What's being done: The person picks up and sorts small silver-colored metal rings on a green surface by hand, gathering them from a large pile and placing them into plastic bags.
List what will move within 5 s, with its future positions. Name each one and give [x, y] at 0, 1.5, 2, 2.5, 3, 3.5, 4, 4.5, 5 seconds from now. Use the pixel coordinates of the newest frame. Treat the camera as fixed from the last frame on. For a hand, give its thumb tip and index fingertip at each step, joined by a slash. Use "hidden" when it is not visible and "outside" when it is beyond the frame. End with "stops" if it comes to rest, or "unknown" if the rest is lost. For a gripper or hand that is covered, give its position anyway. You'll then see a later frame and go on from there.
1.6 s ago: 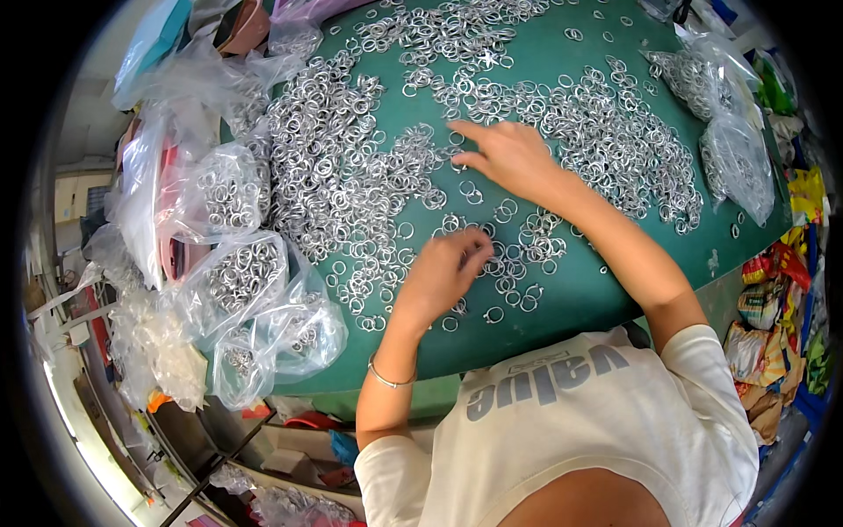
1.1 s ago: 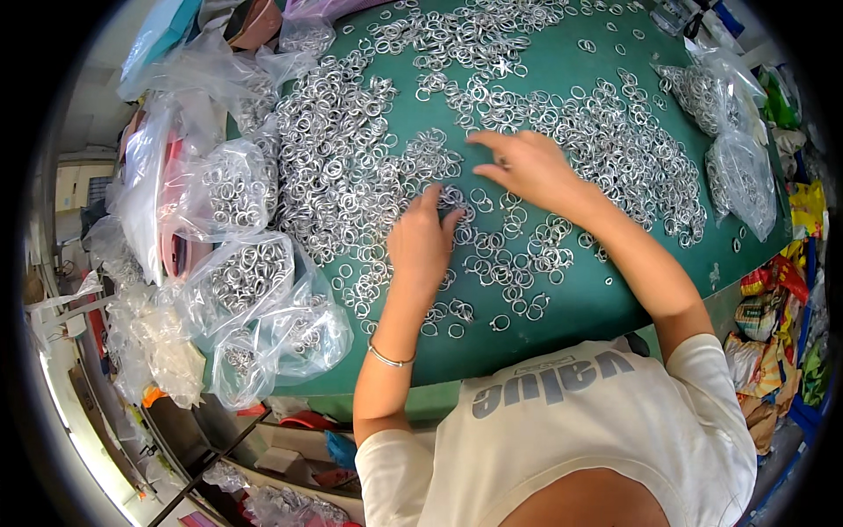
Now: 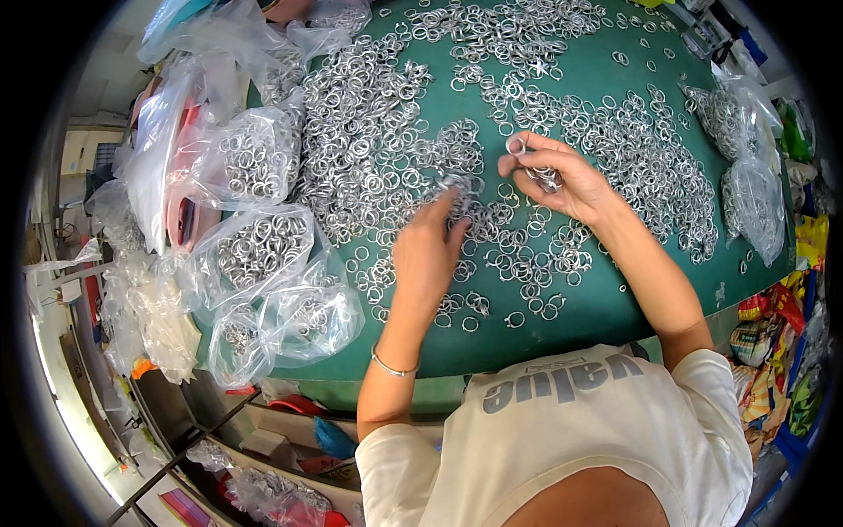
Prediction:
handful of silver metal rings: [543, 177] hidden hidden hidden hidden hidden [502, 191] [483, 251] [490, 261]
left hand: [464, 226]/[451, 196] [427, 210]/[430, 214] [420, 259]/[414, 263] [444, 295]/[437, 292] [433, 237]/[419, 220] [439, 258]/[436, 253] [411, 255]/[419, 253] [424, 259]/[436, 258] [434, 260]/[452, 268]
right hand: [521, 152]/[510, 155] [553, 174]/[558, 168] [520, 211]/[524, 195] [487, 274]/[492, 256] [451, 204]/[450, 190] [442, 194]/[443, 184] [475, 200]/[473, 192] [452, 269]/[456, 254] [467, 263]/[473, 271]

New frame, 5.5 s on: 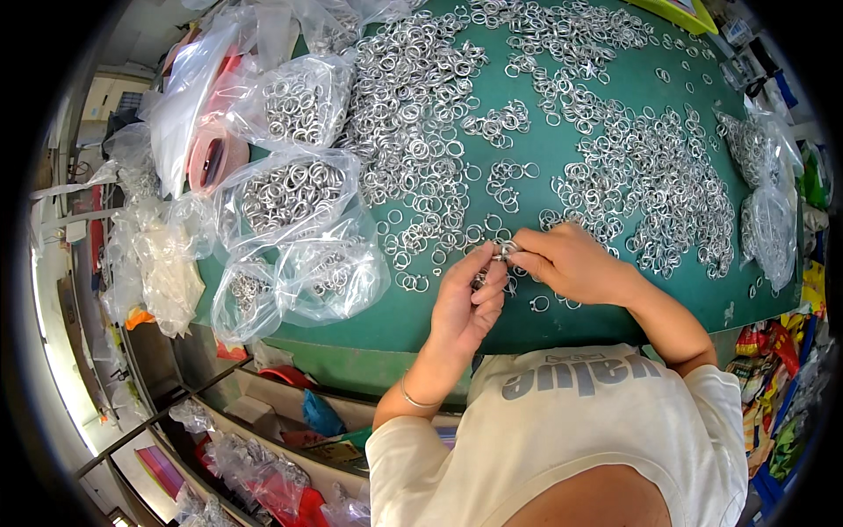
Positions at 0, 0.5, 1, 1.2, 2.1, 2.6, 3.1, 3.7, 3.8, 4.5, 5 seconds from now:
handful of silver metal rings: [534, 250] [541, 261] [552, 269] [557, 273] [574, 279] [584, 282] [586, 239] [587, 199] [593, 199] hidden hidden
left hand: [481, 246]/[490, 256] [491, 254]/[499, 266] [516, 276]/[515, 245] [511, 280]/[514, 257] [514, 286]/[518, 305] [495, 258]/[496, 252] [454, 176]/[435, 157] [458, 203]/[460, 196] [458, 204]/[455, 193] [446, 227]/[441, 218] [477, 222]/[468, 210]
right hand: [514, 262]/[521, 258] [507, 268]/[512, 252] [518, 272]/[527, 281] [521, 274]/[527, 279] [531, 311]/[546, 302] [558, 260]/[546, 269] [496, 123]/[499, 110] [573, 227]/[570, 219] [582, 228]/[582, 219] [592, 186]/[592, 186] [539, 204]/[546, 203]

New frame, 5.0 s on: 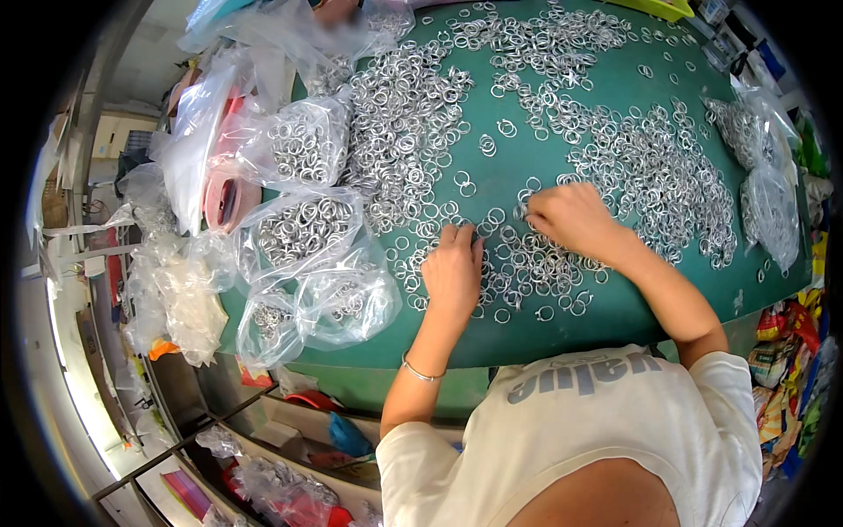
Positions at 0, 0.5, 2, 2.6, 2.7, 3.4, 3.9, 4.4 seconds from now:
handful of silver metal rings: hidden hidden [603, 207] [591, 240] [578, 221] [546, 200] [562, 201] [564, 229]
left hand: [479, 241]/[470, 230] [483, 250]/[469, 243] [520, 299]/[516, 285] [529, 270]/[524, 263] [514, 273]/[509, 266] [466, 252]/[448, 237] [486, 267]/[480, 256] [487, 266]/[504, 253]
right hand: [537, 218]/[543, 216] [538, 221]/[538, 212] [585, 190]/[580, 198] [561, 247]/[558, 238] [553, 228]/[545, 212] [528, 205]/[528, 207] [542, 203]/[541, 195] [559, 196]/[536, 207]

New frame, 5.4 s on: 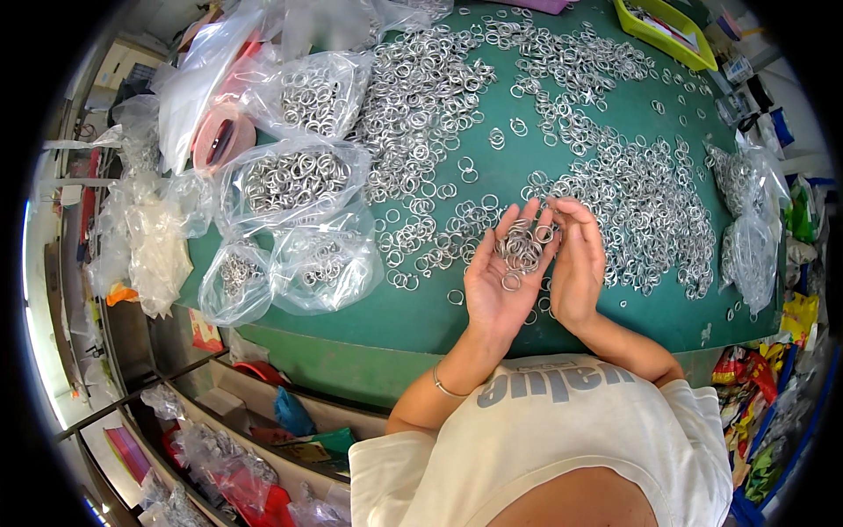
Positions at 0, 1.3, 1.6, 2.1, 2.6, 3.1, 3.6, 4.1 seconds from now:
left hand: [488, 229]/[513, 203] [501, 243]/[500, 199] [529, 267]/[507, 205] [523, 276]/[484, 211] [495, 261]/[505, 239] [506, 262]/[508, 244] [506, 260]/[517, 243] [491, 247]/[500, 233]
right hand: [576, 225]/[559, 206] [539, 208]/[516, 193] [542, 209]/[517, 193] [532, 215]/[504, 197] [535, 214]/[498, 197] [529, 215]/[495, 202] [523, 218]/[490, 211] [522, 222]/[491, 219]

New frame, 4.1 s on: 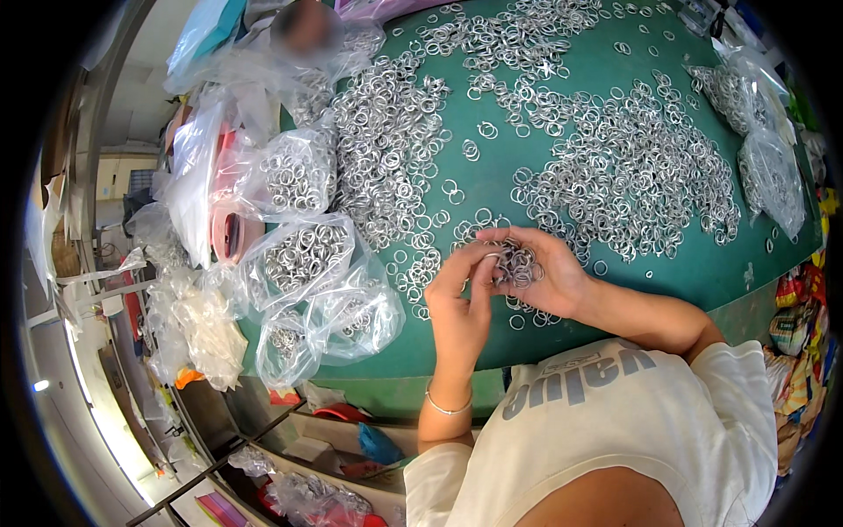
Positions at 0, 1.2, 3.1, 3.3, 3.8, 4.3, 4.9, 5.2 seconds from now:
handful of silver metal rings: [516, 266] [515, 272] [524, 248] [557, 219] [569, 233] [572, 252] [533, 265] [510, 285]
small bunch of silver metal rings: hidden hidden [465, 302] [476, 287] [472, 296] [442, 327] hidden hidden
left hand: [490, 265]/[493, 250] [495, 269]/[495, 252] [453, 274]/[464, 291] [491, 274]/[483, 270] [457, 267]/[479, 289] [421, 311]/[424, 304] [382, 347]/[352, 332] [475, 272]/[490, 242]
right hand: [515, 230]/[482, 238] [511, 238]/[476, 241] [533, 206]/[495, 217] [560, 185]/[530, 190] [561, 194]/[557, 218] [555, 219]/[550, 240] [527, 230]/[494, 243] [528, 246]/[488, 255]

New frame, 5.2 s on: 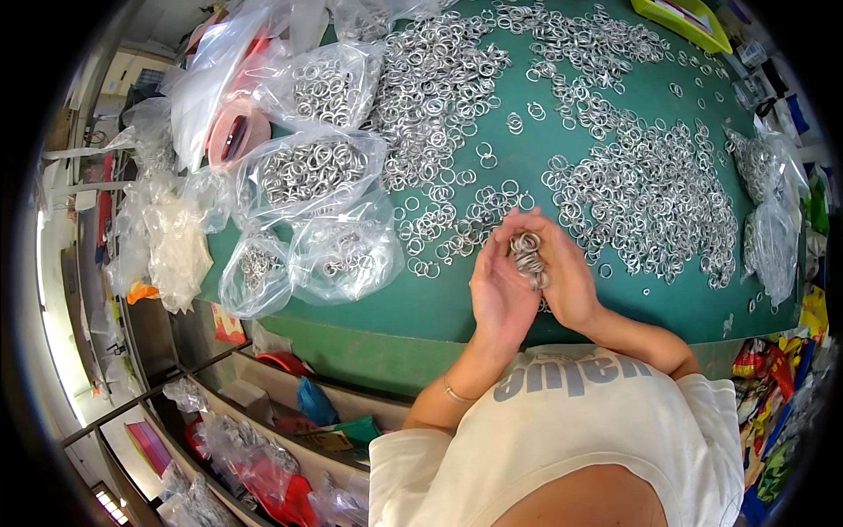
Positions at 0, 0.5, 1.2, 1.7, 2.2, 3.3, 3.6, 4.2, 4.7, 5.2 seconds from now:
clear plastic bag with some metal rings: [346, 254] [346, 254] [346, 254] [346, 254] [346, 254] [346, 254] [355, 248] [302, 250] [307, 264] [307, 264]
handful of silver metal rings: [528, 258] [530, 248] [503, 262] [446, 301] [427, 316] hidden hidden hidden hidden hidden
left hand: [493, 236]/[515, 212] [493, 221]/[514, 186] [473, 234]/[498, 200] [417, 276]/[430, 271] [407, 300]/[412, 287] [327, 295]/[316, 295] [343, 277]/[343, 281] [260, 275]/[250, 269] [451, 288]/[441, 260] [507, 280]/[504, 260]
right hand: [557, 224]/[513, 222] [560, 219]/[556, 191] [526, 245]/[522, 237] [439, 279]/[432, 269] [440, 273]/[422, 254] [770, 138]/[770, 127] [443, 266]/[437, 218] [352, 212]/[357, 207] [546, 292]/[534, 266] [561, 262]/[556, 247]

